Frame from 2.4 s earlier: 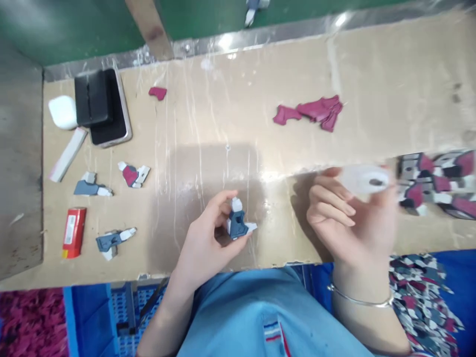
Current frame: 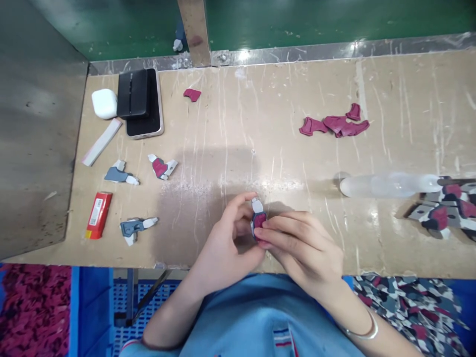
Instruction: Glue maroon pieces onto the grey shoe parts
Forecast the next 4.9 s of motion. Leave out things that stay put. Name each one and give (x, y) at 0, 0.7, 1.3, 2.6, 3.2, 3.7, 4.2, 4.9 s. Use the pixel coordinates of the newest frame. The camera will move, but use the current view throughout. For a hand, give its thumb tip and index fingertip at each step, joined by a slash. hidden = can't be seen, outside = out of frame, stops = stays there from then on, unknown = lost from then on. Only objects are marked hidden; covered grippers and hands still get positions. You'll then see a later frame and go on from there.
grey and white shoe part: (258, 218) (254, 228) (274, 232) (292, 268) (313, 280) (422, 220) (436, 222) (436, 222)
maroon piece: (260, 224) (251, 232) (264, 240) (287, 254) (317, 269) (424, 220) (439, 222) (439, 222)
grey and white shoe part: outside outside outside outside outside outside (299, 4) (226, 227)
left hand: (267, 244)/(257, 196) (270, 245)/(247, 202) (265, 239)/(272, 223) (260, 247)/(273, 257) (279, 259)/(301, 274) (255, 194)/(261, 179) (317, 1)/outside (233, 221)/(212, 227)
right hand: (266, 236)/(249, 232) (263, 241)/(275, 243) (263, 236)/(264, 215) (278, 275)/(292, 259) (304, 288)/(304, 287) (394, 232)/(405, 225) (422, 270)/(425, 273) (432, 170)/(372, 196)

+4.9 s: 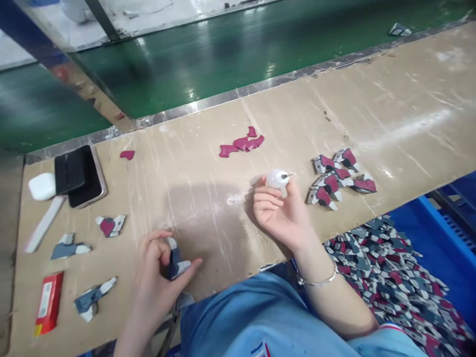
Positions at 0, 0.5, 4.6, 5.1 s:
clear glue bottle with needle tip: (277, 180) (280, 204) hidden (276, 239)
grey and white shoe part: (175, 262) (188, 242) (202, 240) (197, 240)
left hand: (188, 252)/(164, 267) (219, 241)/(203, 222) (220, 243)/(214, 220) (220, 242)/(210, 221)
right hand: (279, 171)/(265, 195) (268, 216)/(258, 206) unknown

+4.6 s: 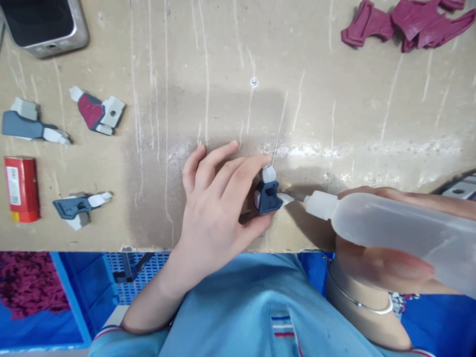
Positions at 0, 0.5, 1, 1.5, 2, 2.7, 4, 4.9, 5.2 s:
clear glue bottle with needle tip: hidden (431, 248) (451, 125) stops
grey and white shoe part: (269, 193) (266, 193) (250, 200) (254, 212) (264, 214) (257, 217) (270, 231) (283, 239) (303, 246)
maroon piece: (450, 30) (450, 30) (450, 30) (462, 18) (384, 101) (265, 227) (265, 237) (271, 259) (295, 268)
left hand: (266, 200)/(277, 165) (264, 198)/(267, 164) (249, 204)/(242, 162) (251, 220)/(246, 176) (270, 237)/(271, 171) (254, 236)/(264, 180) (285, 249)/(286, 187) (282, 251)/(255, 223) (288, 252)/(282, 232)

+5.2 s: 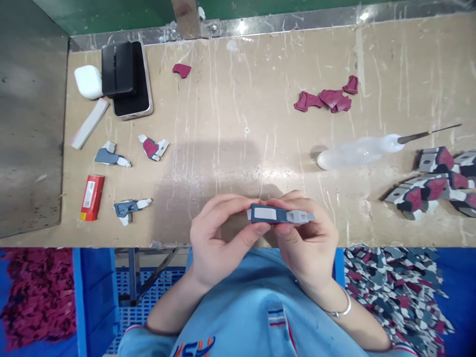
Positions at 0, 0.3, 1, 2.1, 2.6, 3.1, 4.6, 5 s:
clear glue bottle with needle tip: (358, 152) (358, 152) (358, 152) (358, 152) (358, 152) (358, 152) (305, 119) (274, 200)
grey and white shoe part: (277, 214) (277, 209) (294, 235) (398, 197) hidden hidden hidden hidden
maroon piece: (272, 224) (268, 221) (291, 237) (409, 192) hidden hidden hidden hidden
red lighter: (92, 197) (92, 197) (92, 197) (92, 197) (90, 201) (97, 199) (433, 197) (410, 201)
left hand: (270, 222)/(265, 207) (271, 226)/(263, 206) (276, 244)/(283, 260) unknown
right hand: (271, 226)/(272, 208) (277, 208)/(272, 203) (289, 201)/(294, 239) (389, 180)/(415, 156) unknown

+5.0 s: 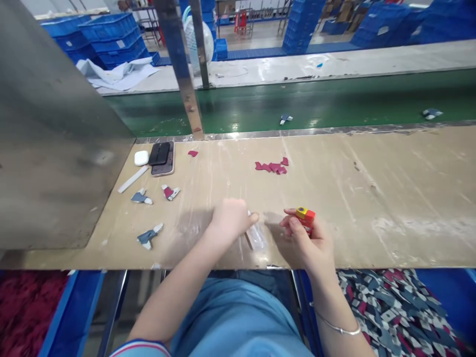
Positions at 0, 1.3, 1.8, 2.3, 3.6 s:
clear glue bottle with needle tip: (254, 234) (194, 293) stops
red lighter: (305, 217) (178, 278) (183, 272) stops
left hand: (255, 209)/(246, 208) (197, 287)/(196, 282) stops
right hand: (288, 215)/(280, 212) (178, 280)/(188, 279) (181, 277)/(189, 269) stops

